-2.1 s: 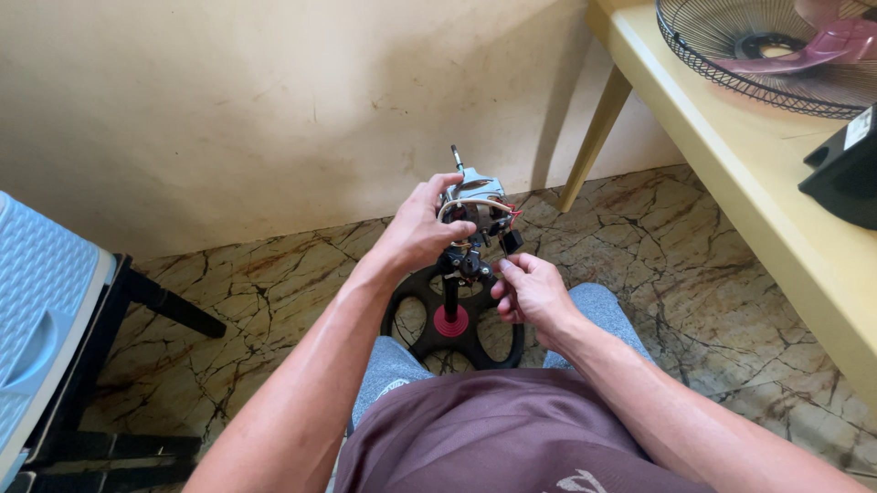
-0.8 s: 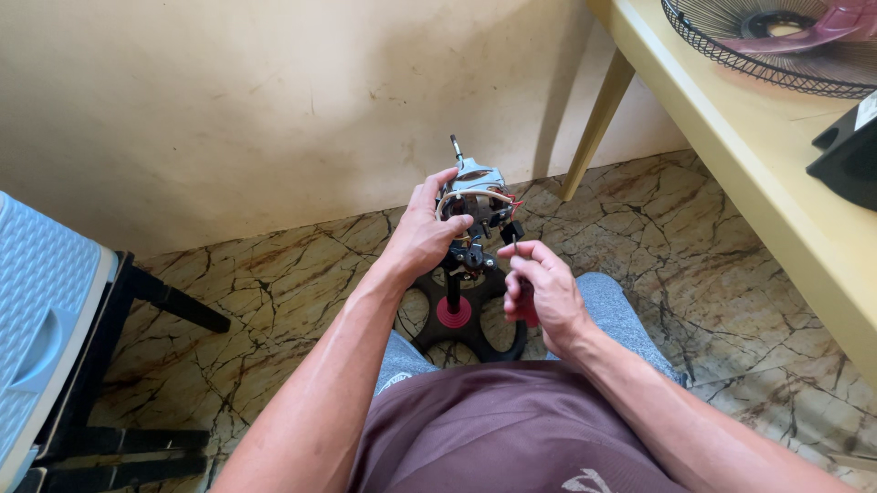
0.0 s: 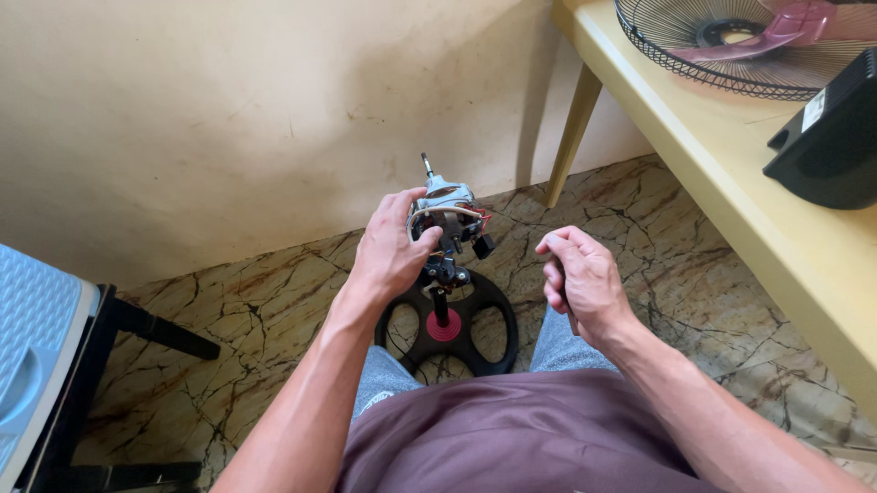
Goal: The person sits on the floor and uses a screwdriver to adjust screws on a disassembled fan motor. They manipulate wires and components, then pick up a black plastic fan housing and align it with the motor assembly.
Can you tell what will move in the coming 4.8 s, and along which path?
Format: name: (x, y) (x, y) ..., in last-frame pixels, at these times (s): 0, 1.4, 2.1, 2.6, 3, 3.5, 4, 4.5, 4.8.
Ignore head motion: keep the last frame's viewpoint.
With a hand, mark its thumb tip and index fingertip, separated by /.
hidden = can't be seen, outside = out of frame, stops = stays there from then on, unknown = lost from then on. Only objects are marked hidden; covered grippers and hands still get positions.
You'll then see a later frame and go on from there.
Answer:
small red-handled screwdriver: (562, 285) (513, 275) (649, 229) (711, 241) (758, 223) (819, 222) (822, 220) (825, 222) (829, 221)
left hand: (439, 230)/(422, 189) (415, 250)/(407, 207) (490, 213)/(484, 175) (557, 222)/(556, 198) (587, 240)/(581, 224) (603, 234)/(598, 217) (595, 237)/(592, 221) (605, 240)/(601, 222) (608, 240)/(606, 223)
right hand: (551, 240)/(541, 253) (485, 245)/(487, 256) (639, 201)/(616, 202) (705, 219)/(684, 213) (742, 228)/(732, 219) (806, 226)/(808, 212) (816, 229)/(810, 208) (827, 236)/(805, 215) (820, 235)/(811, 214)

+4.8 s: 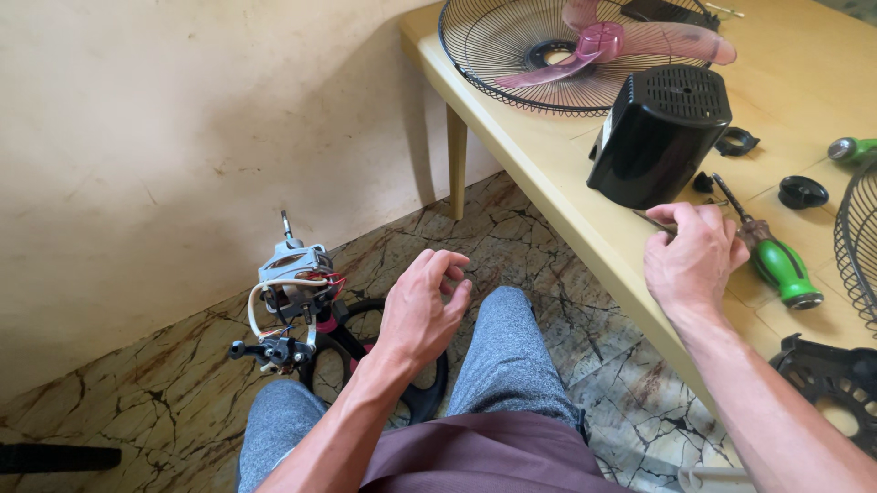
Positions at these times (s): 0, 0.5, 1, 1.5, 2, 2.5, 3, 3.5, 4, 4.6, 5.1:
fan motor assembly on stand: (295, 285) (295, 285) (295, 285) (295, 285) (295, 285) (301, 293) (303, 293) (301, 292) (311, 289) (313, 287) (316, 284)
small red-handled screwdriver: (663, 226) (669, 219) (668, 231) (666, 244) stops
left hand: (467, 283)/(464, 266) (467, 284)/(464, 266) (457, 289)/(456, 273) (400, 270)/(391, 274) (222, 328)/(205, 323) (277, 346)/(274, 344) (294, 350)/(283, 339) (281, 347)/(271, 332) (276, 345)/(279, 328) stops
right hand: (661, 238)/(650, 220) (674, 235)/(660, 218) (636, 223)/(641, 223) (588, 234)/(601, 243) (361, 348)/(361, 342) (332, 346)/(329, 329) (338, 352)/(339, 326) (366, 312)/(380, 322) (350, 313)/(360, 299) (365, 303)/(368, 298) (369, 298)/(372, 304)

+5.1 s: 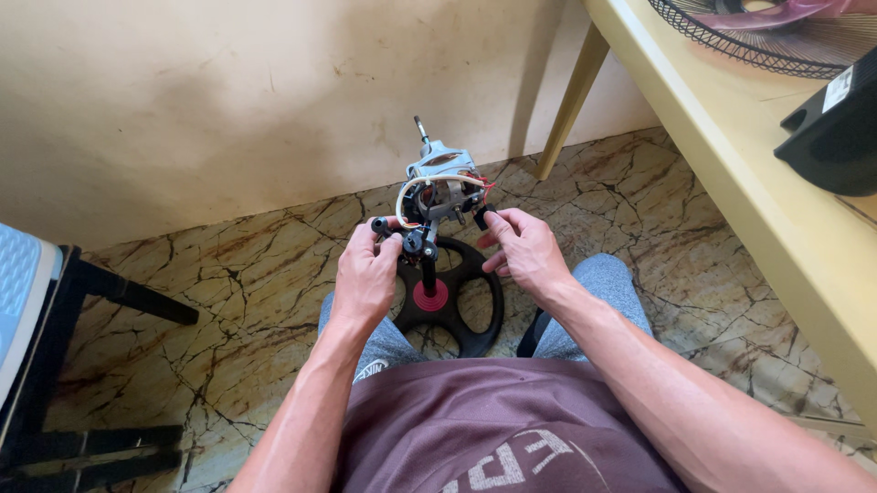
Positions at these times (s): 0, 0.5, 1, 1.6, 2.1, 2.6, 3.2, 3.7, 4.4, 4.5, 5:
left hand: (395, 234)/(399, 222) (408, 237)/(404, 221) (429, 227)/(390, 198) (430, 225)/(403, 199) (441, 232)/(407, 196) (455, 211)/(426, 157) (586, 189)/(565, 195) (664, 229)/(661, 210) (765, 309)/(793, 231) (767, 309)/(800, 228) (762, 304)/(789, 232)
right hand: (490, 216)/(484, 225) (496, 225)/(491, 229) (488, 232)/(493, 261) (486, 242)/(484, 262) (503, 228)/(503, 221) (561, 198)/(558, 191) (717, 200)/(714, 206) (829, 230)/(834, 224) (844, 224)/(844, 221) (866, 218)/(861, 214) outside

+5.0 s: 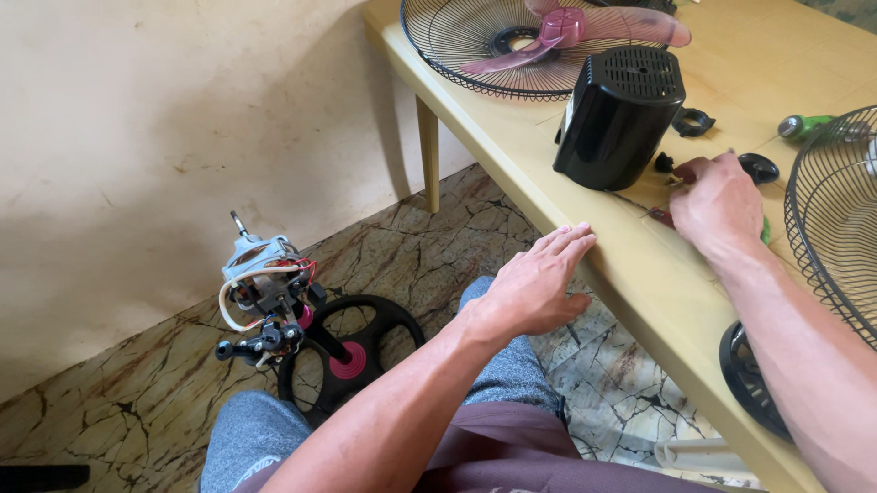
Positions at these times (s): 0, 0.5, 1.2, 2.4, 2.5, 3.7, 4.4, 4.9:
metal screw: hidden hidden hidden hidden hidden (518, 251) (430, 284) (406, 303)
left hand: (584, 306)/(588, 235) (584, 303)/(588, 237) (577, 308)/(585, 238) (576, 311)/(585, 242) (575, 311)/(585, 241) (515, 273)/(506, 257) (425, 288)/(429, 276) (406, 310)/(396, 306)
right hand: (685, 189)/(681, 170) (678, 183)/(678, 181) (667, 191)/(672, 191) (663, 193)/(678, 195) (664, 194)/(679, 194) (532, 232)/(528, 234) (443, 278)/(440, 276) (419, 295)/(417, 287)

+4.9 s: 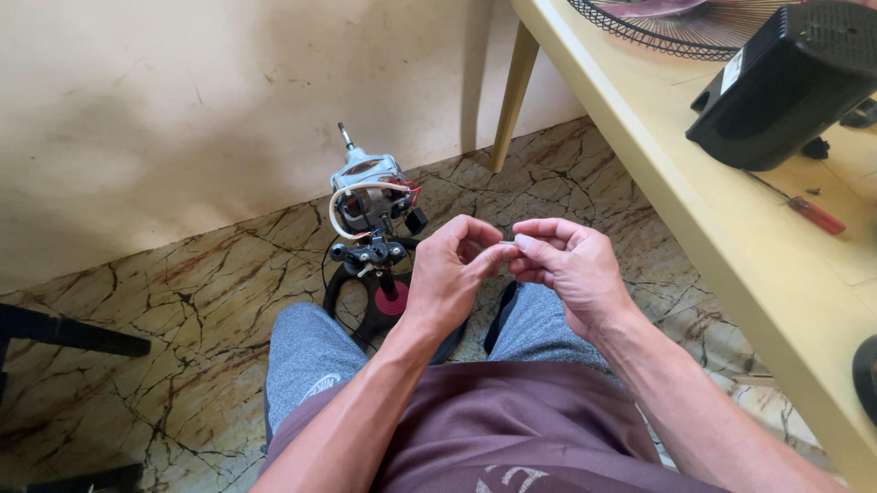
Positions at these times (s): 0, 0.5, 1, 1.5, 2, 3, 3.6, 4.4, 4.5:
metal screw: (507, 242) (489, 253) (466, 254) (468, 250) (453, 249) (682, 209) (721, 199) (770, 186) (768, 185)
left hand: (509, 249)/(496, 244) (484, 259)/(483, 248) (464, 259)/(452, 256) (458, 253)/(458, 249) (446, 256)/(443, 235) (659, 258)/(665, 210) (732, 295)/(749, 235) (724, 283)/(726, 224) (719, 285)/(721, 226)
right hand: (524, 237)/(517, 230) (496, 246)/(482, 244) (479, 254)/(463, 261) (480, 252)/(471, 254) (469, 253)/(460, 241) (701, 201)/(700, 196) (791, 209)/(781, 203) (771, 202)/(784, 184) (765, 202)/(782, 183)

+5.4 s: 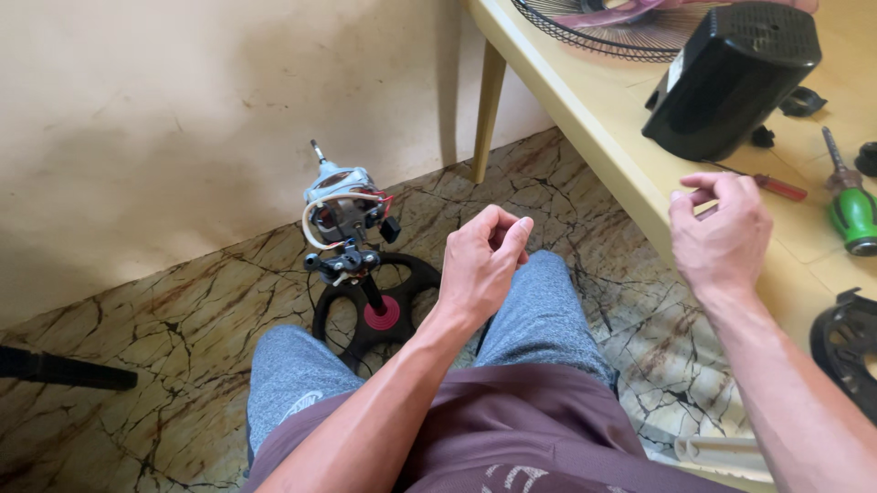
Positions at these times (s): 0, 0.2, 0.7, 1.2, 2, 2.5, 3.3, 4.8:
left hand: (528, 222)/(523, 237) (500, 234)/(499, 246) (401, 268)/(400, 255) (337, 286)/(305, 254) (354, 290)/(332, 274) (334, 286)/(316, 262) (335, 283)/(322, 265) (335, 283)/(330, 263)
right hand: (683, 195)/(690, 188) (615, 196)/(619, 197) (418, 256)/(422, 237) (389, 257)/(399, 238) (378, 276)/(378, 251) (373, 289)/(372, 262) (387, 284)/(392, 265) (377, 244)/(389, 233)

